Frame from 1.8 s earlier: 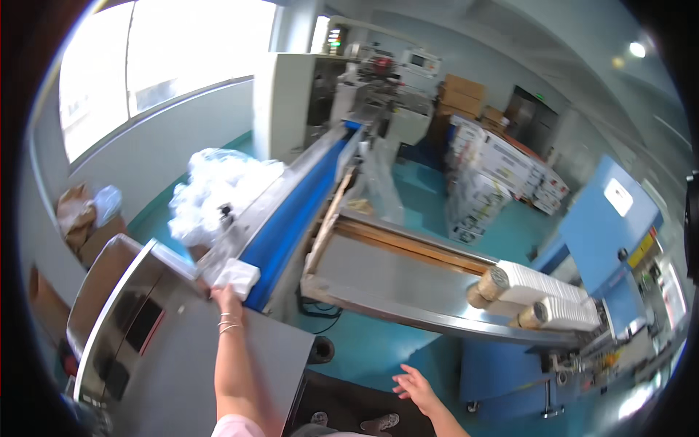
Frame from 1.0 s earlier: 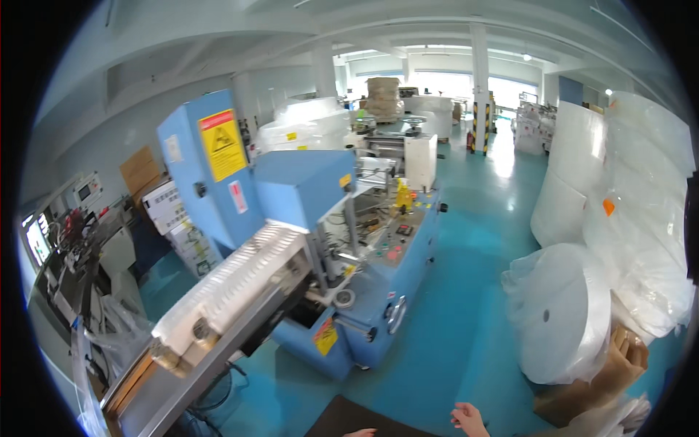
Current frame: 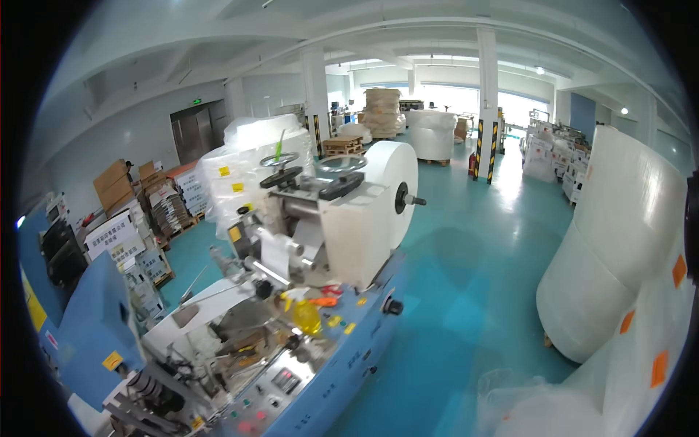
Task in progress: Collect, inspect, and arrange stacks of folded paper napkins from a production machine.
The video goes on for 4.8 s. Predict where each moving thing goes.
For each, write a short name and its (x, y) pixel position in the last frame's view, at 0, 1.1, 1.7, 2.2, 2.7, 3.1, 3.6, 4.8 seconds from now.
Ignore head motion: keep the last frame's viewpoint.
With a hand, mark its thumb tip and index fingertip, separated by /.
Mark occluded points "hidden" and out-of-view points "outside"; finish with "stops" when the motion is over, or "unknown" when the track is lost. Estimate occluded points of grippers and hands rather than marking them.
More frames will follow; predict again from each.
right hand: outside/(460, 430) (481, 279)/(481, 277) (418, 216)/(417, 208) (418, 217)/(417, 214) (419, 216)/(417, 216) (417, 216)/(415, 217) (411, 236)/(408, 238) (283, 339)/(285, 337)

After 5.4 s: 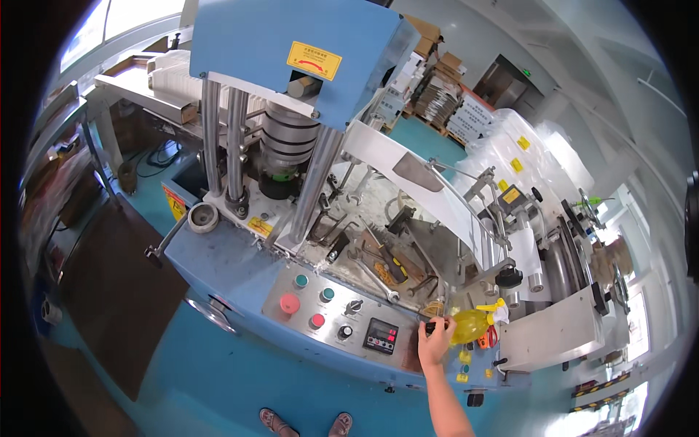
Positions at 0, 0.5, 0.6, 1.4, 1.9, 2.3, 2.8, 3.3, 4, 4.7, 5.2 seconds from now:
left hand: outside outside outside outside outside outside outside outside outside (96, 347)/(100, 350) (70, 276)/(70, 274)
right hand: (427, 324)/(437, 320) (438, 319)/(448, 323) (434, 322)/(447, 324) (435, 320)/(446, 321) (432, 322)/(444, 322) (432, 320)/(445, 319) (432, 323)/(445, 322) (431, 325)/(443, 319) (409, 388)/(434, 369) (160, 317)/(175, 323) (78, 198)/(86, 197)

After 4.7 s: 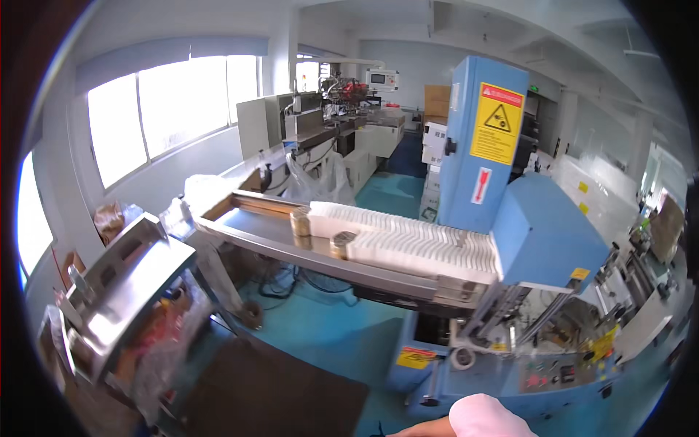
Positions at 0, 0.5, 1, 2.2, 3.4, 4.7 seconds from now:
tape-wrapped cylindrical weight: (300, 223) (300, 223) (308, 222) (291, 207) (291, 207) hidden
left hand: outside (229, 430)/(226, 426) (225, 332)/(226, 334) (186, 149)/(188, 149) (234, 159)/(232, 161) (254, 163)/(255, 161)
right hand: outside (266, 375)/(268, 368) (295, 235)/(301, 232) (234, 236)/(240, 241) (233, 240)/(239, 240) (240, 247)/(245, 245)

